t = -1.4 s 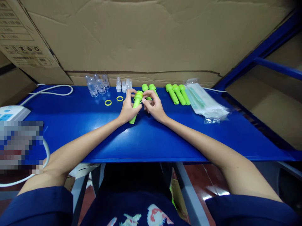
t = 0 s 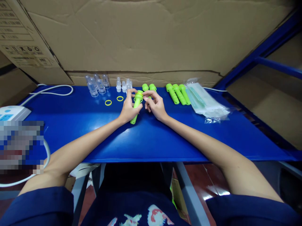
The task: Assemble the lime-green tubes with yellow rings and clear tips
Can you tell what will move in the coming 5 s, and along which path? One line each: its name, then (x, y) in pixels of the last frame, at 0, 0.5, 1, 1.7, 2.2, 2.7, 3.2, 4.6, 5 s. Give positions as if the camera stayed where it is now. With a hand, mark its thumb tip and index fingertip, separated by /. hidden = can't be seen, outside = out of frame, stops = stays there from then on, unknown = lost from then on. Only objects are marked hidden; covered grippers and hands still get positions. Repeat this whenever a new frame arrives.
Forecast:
yellow ring: (139, 95) (137, 98) (137, 97) (135, 97) (139, 94) (138, 89) (137, 90) stops
left hand: (143, 105)/(138, 93) (144, 103)/(136, 94) (145, 103)/(136, 94) (143, 102)/(133, 93) (144, 99)/(136, 92) (139, 94)/(137, 88) (141, 95)/(133, 90) (138, 96)/(131, 91) (139, 95)/(132, 90)
right hand: (143, 97)/(143, 95) (141, 102)/(140, 97) (140, 103)/(142, 97) (140, 103)/(140, 102) (142, 97)/(143, 97) (135, 108)/(134, 99) (135, 108)/(135, 99) (136, 108)/(138, 101) (137, 108)/(138, 101)

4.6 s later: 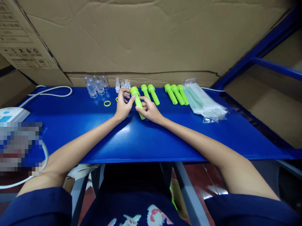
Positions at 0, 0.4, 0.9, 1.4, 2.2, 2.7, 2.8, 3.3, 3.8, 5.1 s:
right hand: (134, 109)/(137, 101) (136, 108)/(137, 101) (136, 109)/(138, 103) (136, 109)/(138, 103) (136, 110)/(137, 102) (136, 109)/(137, 102) (136, 109)/(136, 102) (136, 110)/(136, 101) (138, 108)/(137, 97) (141, 107)/(138, 98)

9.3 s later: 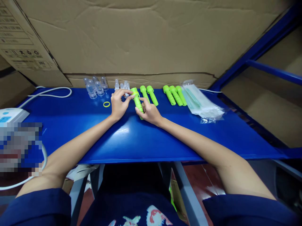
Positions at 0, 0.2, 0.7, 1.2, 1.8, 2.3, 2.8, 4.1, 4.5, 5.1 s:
left hand: (134, 94)/(132, 95) (135, 94)/(133, 95) (135, 93)/(133, 95) (136, 94)/(133, 96) (135, 93)/(131, 91) (136, 96)/(133, 95) (137, 97)/(134, 94) (138, 97)/(137, 97) (139, 98)/(135, 96) (137, 101)/(141, 103)
right hand: (136, 109)/(137, 99) (136, 109)/(137, 99) (136, 109)/(137, 100) (136, 108)/(137, 100) (135, 106)/(138, 96) (133, 110)/(139, 94) (133, 111)/(139, 93) (135, 108)/(140, 91) (135, 107)/(142, 95) (134, 109)/(138, 98)

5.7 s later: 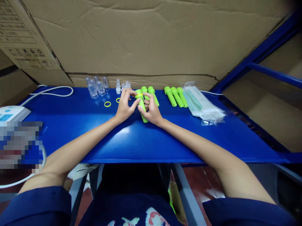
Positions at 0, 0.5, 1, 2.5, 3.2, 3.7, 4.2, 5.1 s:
lime-green tube: (142, 105) (142, 105) (163, 86) (160, 93) stops
yellow ring: (139, 95) (139, 95) (165, 76) hidden hidden hidden hidden hidden
lime-green tube: (154, 96) (154, 96) (154, 96) (153, 96) (154, 89) (136, 95) (134, 96) (137, 98)
yellow ring: (118, 100) (118, 100) (118, 100) hidden (129, 98) (125, 92) (124, 93) (128, 91)
left hand: (140, 99)/(136, 95) (140, 99)/(135, 96) (140, 99)/(140, 100) (124, 97)/(123, 96) (128, 97)/(130, 97) (126, 89)/(126, 91) (124, 93)/(124, 90) (132, 92)/(129, 88)
right hand: (136, 106)/(141, 95) (136, 108)/(142, 95) (158, 88)/(167, 77) (152, 98)/(151, 97) (157, 92)/(157, 86) (146, 101)/(140, 94) (145, 103)/(138, 98) (141, 107)/(136, 98)

